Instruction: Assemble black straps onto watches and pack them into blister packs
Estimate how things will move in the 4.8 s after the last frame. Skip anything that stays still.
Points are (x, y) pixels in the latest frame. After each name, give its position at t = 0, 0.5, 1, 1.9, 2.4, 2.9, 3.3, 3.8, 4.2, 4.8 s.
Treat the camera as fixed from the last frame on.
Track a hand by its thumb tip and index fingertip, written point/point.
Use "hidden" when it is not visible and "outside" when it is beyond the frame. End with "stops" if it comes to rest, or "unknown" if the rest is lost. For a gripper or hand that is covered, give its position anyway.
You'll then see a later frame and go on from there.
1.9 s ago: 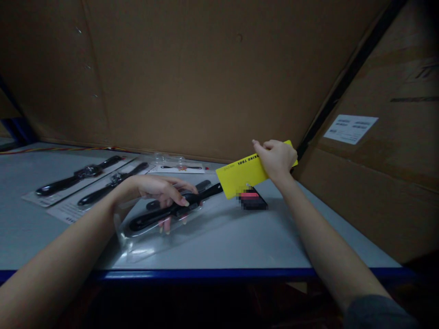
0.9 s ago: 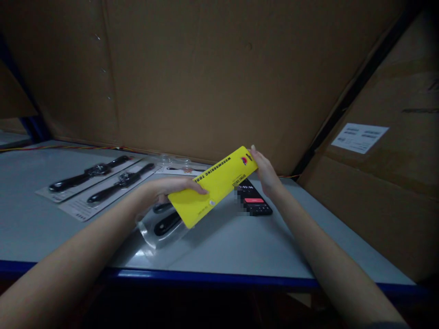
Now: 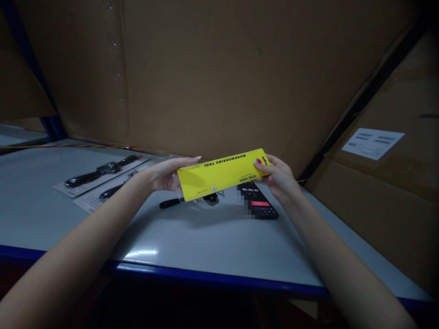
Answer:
yellow backing card: (224, 174) (226, 166) (222, 165) (126, 165) (111, 169) (114, 169) stops
clear blister with black spokeshave: hidden hidden hidden (137, 152) (117, 162) (119, 162) stops
black spokeshave body: (192, 196) (192, 196) (192, 196) (192, 196) (192, 196) (192, 196) (194, 195) (190, 187) (198, 182) (192, 183)
black cap plate: (211, 197) (211, 197) (211, 197) (211, 197) (211, 197) (211, 197) (211, 197) (213, 196) (215, 205) (221, 188)
steel blade: (213, 202) (213, 202) (213, 202) (213, 202) (213, 202) (213, 202) (215, 205) (218, 208) (220, 211) (214, 198)
left hand: (201, 162)/(207, 172) (199, 169)/(193, 165) (196, 166)/(194, 160) (119, 162)/(137, 159) (95, 180)/(110, 173) unknown
right hand: (253, 164)/(257, 157) (254, 164)/(260, 159) (253, 163)/(252, 162) (252, 158)/(247, 156) (250, 159)/(245, 158) (228, 183)/(225, 179) (215, 197)/(217, 189) (210, 205)/(212, 194) (213, 216)/(218, 205) (216, 198)/(217, 186)

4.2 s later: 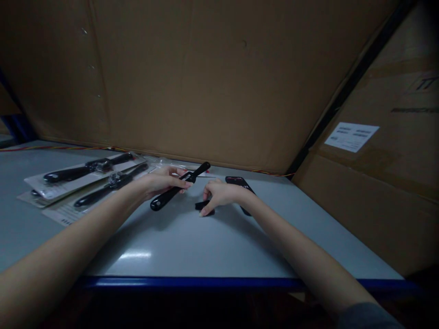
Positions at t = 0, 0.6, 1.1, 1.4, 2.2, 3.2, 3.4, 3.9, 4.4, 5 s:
black spokeshave body: (184, 183) (178, 184) (185, 188) (179, 182) (196, 194) stops
black cap plate: (203, 206) (208, 188) (212, 175) hidden hidden (214, 176) (213, 182) (203, 192) (197, 194) (196, 193)
steel blade: (208, 212) (201, 199) (195, 192) (191, 182) (200, 191) (198, 192) (198, 193) (200, 197) stops
left hand: (194, 186)/(187, 179) (193, 180)/(192, 179) (203, 190)/(203, 182) (194, 177)/(192, 172) (199, 184)/(205, 186) (197, 184)/(205, 184) (199, 184)/(204, 184) (200, 181)/(205, 184) (201, 182)/(206, 187) (200, 186)/(205, 187)
right hand: (201, 218)/(207, 206) (204, 198)/(205, 186) (205, 182)/(205, 163) (205, 181)/(202, 184) (205, 179)/(209, 186) (207, 180)/(213, 174) (206, 181)/(215, 175) (201, 183)/(206, 183) (200, 187)/(202, 180) (200, 188)/(200, 174)

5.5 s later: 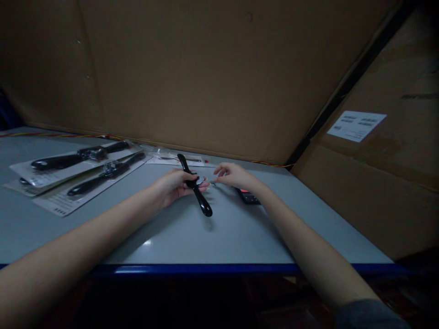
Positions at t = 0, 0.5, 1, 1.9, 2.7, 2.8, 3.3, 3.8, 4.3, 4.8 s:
black spokeshave body: (193, 184) (193, 187) (195, 187) (193, 187) (195, 188) (194, 188) (195, 188) (197, 190) (203, 188) (202, 187)
black cap plate: (193, 181) (193, 183) (195, 183) (195, 185) (196, 185) (196, 185) (195, 186) (194, 189) (202, 185) (202, 186)
small silver screw: (211, 184) (209, 184) (206, 177) (206, 170) (202, 172) (201, 173) (197, 177) (196, 182) (201, 178) (199, 176)
left hand: (197, 179)/(199, 173) (198, 177)/(201, 178) (198, 179)/(201, 176) (196, 180)/(199, 174) (199, 175)/(204, 175) (199, 176)/(204, 175) (197, 181)/(205, 179) (197, 182)/(207, 180) (198, 193)/(213, 179) (203, 189)/(213, 180)
right hand: (213, 179)/(214, 174) (210, 182)/(211, 178) (212, 177)/(203, 180) (202, 170)/(207, 168) (205, 173)/(200, 173) (204, 173)/(199, 173) (200, 180)/(197, 174) (194, 185)/(199, 182) (199, 177)/(206, 176) (197, 177)/(205, 174)

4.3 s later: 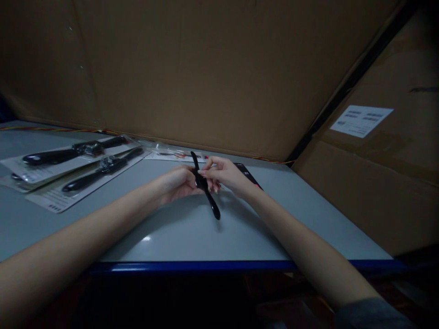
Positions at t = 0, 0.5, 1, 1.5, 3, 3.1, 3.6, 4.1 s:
left hand: (198, 189)/(213, 175) (203, 185)/(213, 176) (206, 181)/(211, 173) (204, 180)/(208, 172) (203, 184)/(204, 168) stops
right hand: (198, 173)/(205, 172) (197, 172)/(204, 170) (199, 168)/(206, 169) (202, 174)/(203, 176) (202, 171)/(208, 182) (203, 170)/(207, 182) (202, 175)/(208, 176) (204, 167)/(201, 177)

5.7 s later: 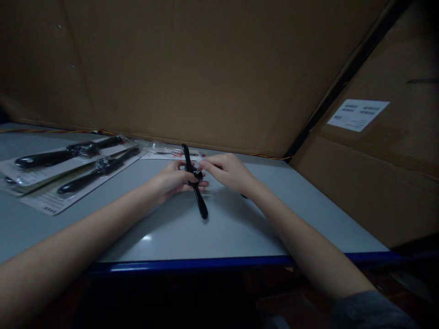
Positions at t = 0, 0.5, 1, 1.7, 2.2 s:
black spokeshave body: (193, 179) (193, 180) (193, 179) (195, 181) (196, 166)
black cap plate: (197, 176) (197, 176) (197, 177) (197, 176) (198, 162)
small silver screw: (198, 172) (200, 173) (199, 172) (200, 173) (201, 162)
left hand: (201, 182)/(200, 167) (200, 183)/(199, 166) (201, 183)/(200, 167) (200, 188)/(204, 166) (203, 179)/(203, 149)
right hand: (198, 165)/(203, 176) (202, 167)/(202, 176) (203, 169)/(198, 173) (200, 177)/(198, 171) (201, 169)/(205, 160)

